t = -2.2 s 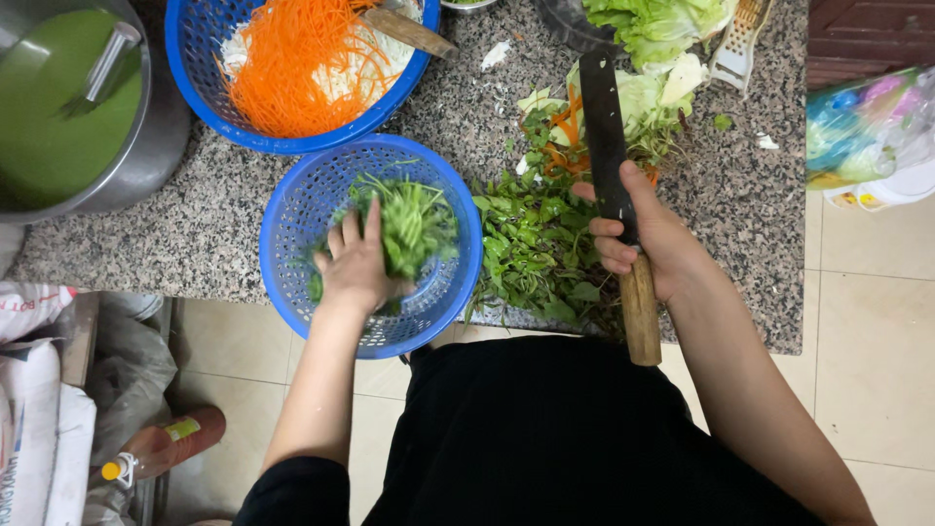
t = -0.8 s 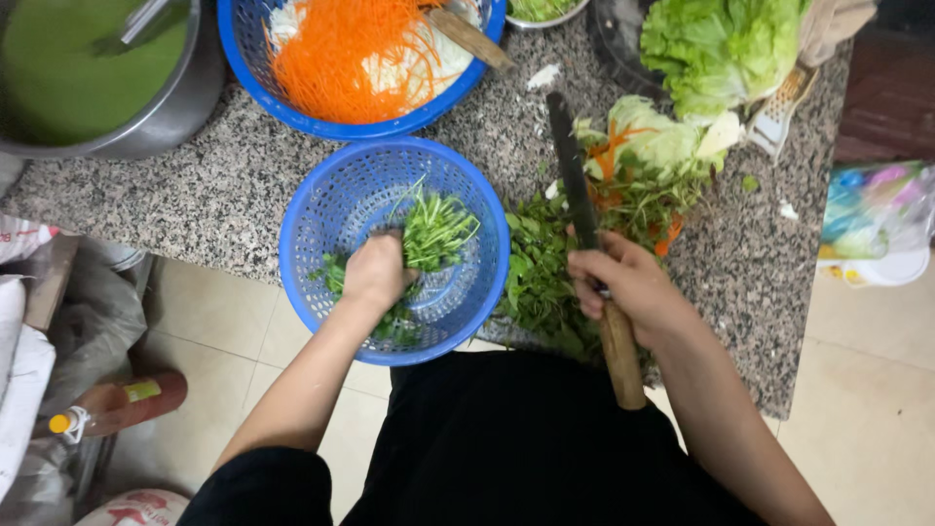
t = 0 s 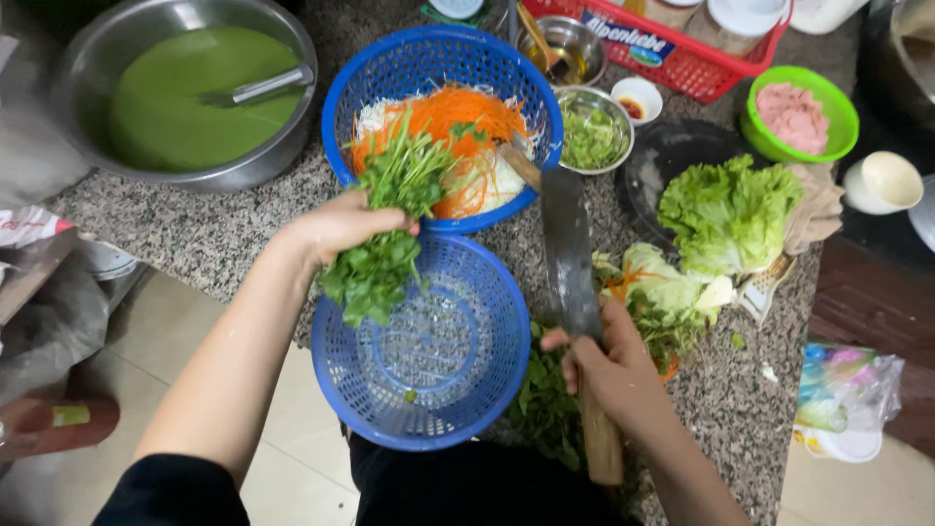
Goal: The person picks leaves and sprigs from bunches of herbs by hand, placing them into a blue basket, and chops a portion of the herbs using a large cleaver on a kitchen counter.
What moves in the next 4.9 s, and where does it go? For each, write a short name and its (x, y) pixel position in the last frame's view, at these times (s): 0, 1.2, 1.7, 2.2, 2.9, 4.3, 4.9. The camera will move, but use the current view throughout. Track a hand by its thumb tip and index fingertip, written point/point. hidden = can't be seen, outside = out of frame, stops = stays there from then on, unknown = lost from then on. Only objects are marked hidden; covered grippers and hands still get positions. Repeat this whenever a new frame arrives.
cleaver with wooden handle: (580, 310) (467, 183) (507, 180) (475, 183) (524, 168) (459, 187) (494, 193)
bunch of cilantro: (387, 226) (410, 177) (388, 134) (412, 174) (419, 152) (418, 170) (378, 171)
left hand: (406, 222)/(416, 221) (431, 174)/(412, 164) (406, 112)/(400, 107) (423, 141)/(403, 143) (436, 141)/(430, 121) (408, 156)/(411, 145) (391, 130)/(394, 129)
right hand: (573, 337)/(570, 311) (467, 202)/(468, 175) (511, 223)/(512, 186) (486, 225)/(489, 191) (514, 230)/(530, 189) (463, 211)/(470, 192) (501, 254)/(511, 229)

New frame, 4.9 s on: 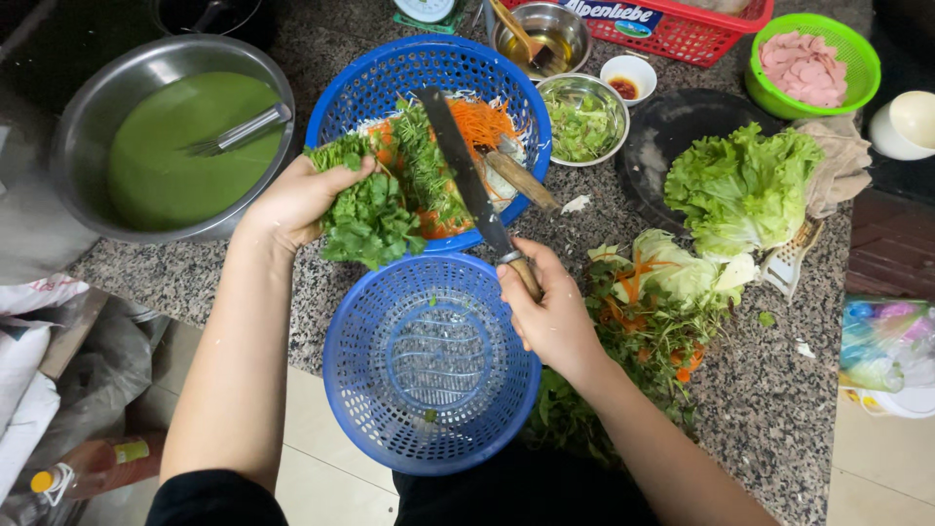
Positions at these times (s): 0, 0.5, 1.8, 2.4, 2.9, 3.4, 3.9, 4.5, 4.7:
cleaver with wooden handle: (484, 212) (495, 228) (485, 205) (474, 206) (468, 213) (523, 237) (536, 281) (484, 375) (471, 377)
bunch of cilantro: (362, 205) (385, 155) (396, 183) (417, 190) (405, 204) (393, 321) (453, 348) (439, 329) (436, 324)
left hand: (369, 162)/(373, 159) (369, 105)/(383, 104) (391, 142)/(392, 139) (413, 158)/(393, 142) (408, 166)/(406, 165) (423, 294)/(429, 290) (466, 397)/(391, 301) (438, 359)/(409, 350) (425, 346)/(401, 335)
right hand: (499, 276)/(507, 246) (508, 296)/(512, 272) (498, 264)/(506, 233) (499, 268)/(505, 238) (490, 273)/(493, 245) (537, 302)/(537, 271) (557, 351)/(556, 315) (528, 434)/(517, 402) (517, 439)/(511, 409)

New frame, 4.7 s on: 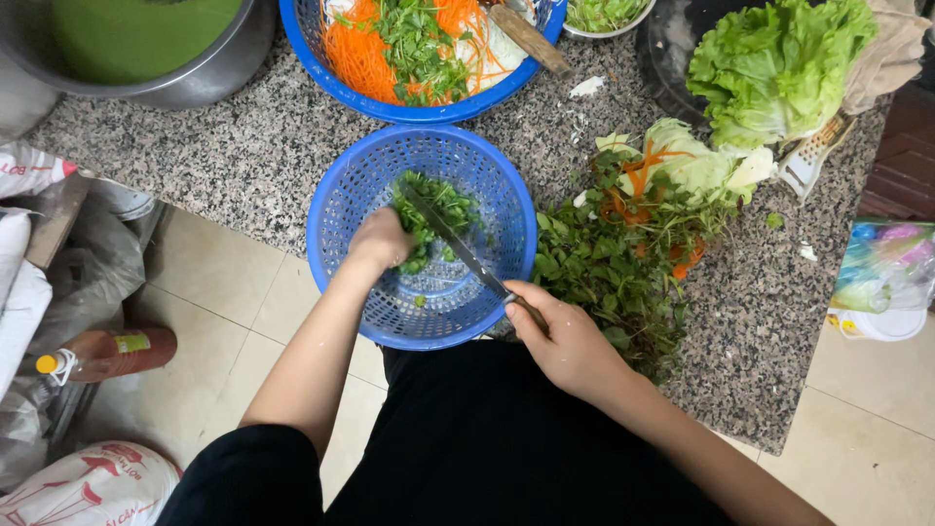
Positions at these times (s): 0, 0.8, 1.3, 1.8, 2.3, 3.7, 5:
cleaver with wooden handle: (465, 253) (430, 256) (451, 266) (532, 274) (517, 271) (833, 260) outside
left hand: (416, 237)/(392, 227) (411, 243)/(399, 233) (368, 235)/(371, 208) (393, 249)/(362, 171) (406, 310)/(416, 305) (633, 219)/(611, 217) (537, 262)/(529, 198)
right hand: (509, 312)/(504, 287) (475, 289)/(473, 270) (481, 288)/(481, 269) (566, 315)/(556, 282) (556, 307)/(546, 281) (764, 314)/(795, 291) (660, 285)/(668, 286)

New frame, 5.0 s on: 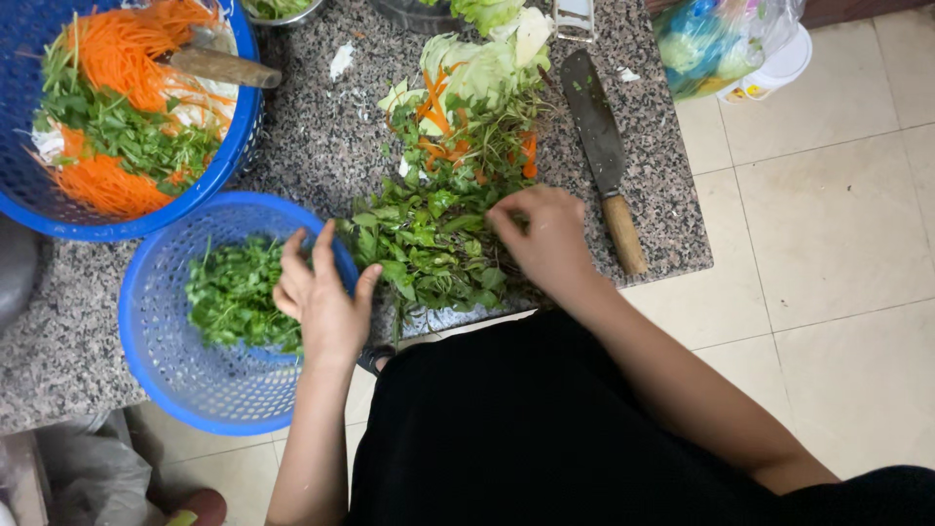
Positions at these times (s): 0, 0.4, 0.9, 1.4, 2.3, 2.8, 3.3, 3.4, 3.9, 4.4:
pile of dark-stemmed leafy herbs: (450, 248) (450, 248) (450, 248) (467, 245) (470, 247) (460, 237) (435, 198) (421, 203) (384, 251) (384, 251)
leafy herb sprig: hidden hidden hidden hidden hidden hidden hidden hidden (438, 168) (461, 131)
left hand: (381, 270)/(329, 223) (411, 262)/(369, 223) (423, 282)/(407, 235) (447, 302)/(448, 267) (446, 304)/(448, 249) (436, 275)/(422, 233) (450, 260)/(449, 230) (438, 255)/(434, 220) (438, 265)/(434, 221) (413, 245)/(407, 233)
right hand: (492, 218)/(501, 212) (557, 146)/(551, 157) (535, 152)/(550, 130) (487, 289)/(482, 251) (487, 312)/(492, 216) (490, 274)/(480, 219) (522, 231)/(500, 166) (517, 220)/(492, 161) (451, 170)/(454, 160) (502, 123)/(497, 115)

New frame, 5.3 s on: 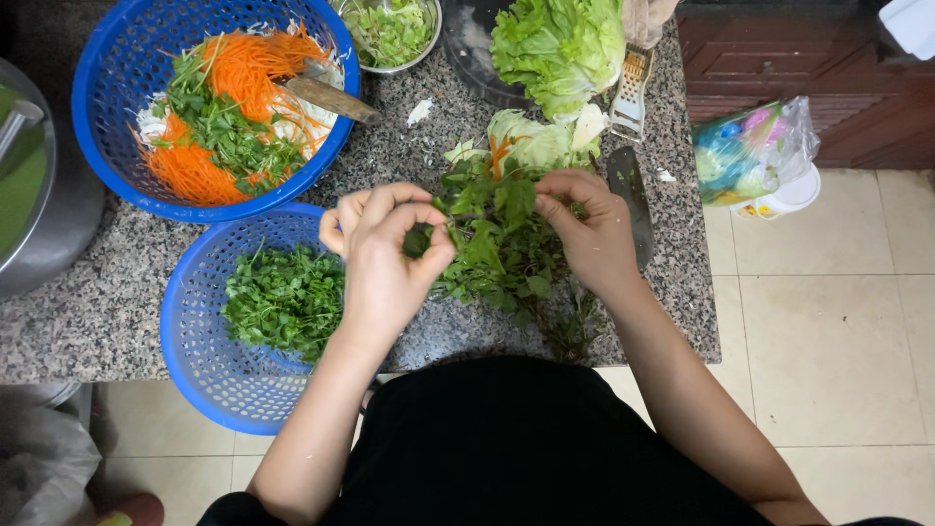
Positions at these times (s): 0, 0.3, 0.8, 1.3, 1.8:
leafy herb sprig: (494, 207) (468, 222) (475, 232) (473, 240) (473, 246)
left hand: (443, 236)/(435, 228) (407, 207)/(422, 200) (430, 241)/(431, 218) (431, 243)/(427, 235) (403, 231)/(402, 227)
right hand: (537, 203)/(538, 191) (511, 221)/(512, 211) (513, 224)/(515, 214) (510, 238)/(510, 230) (522, 229)/(522, 224)

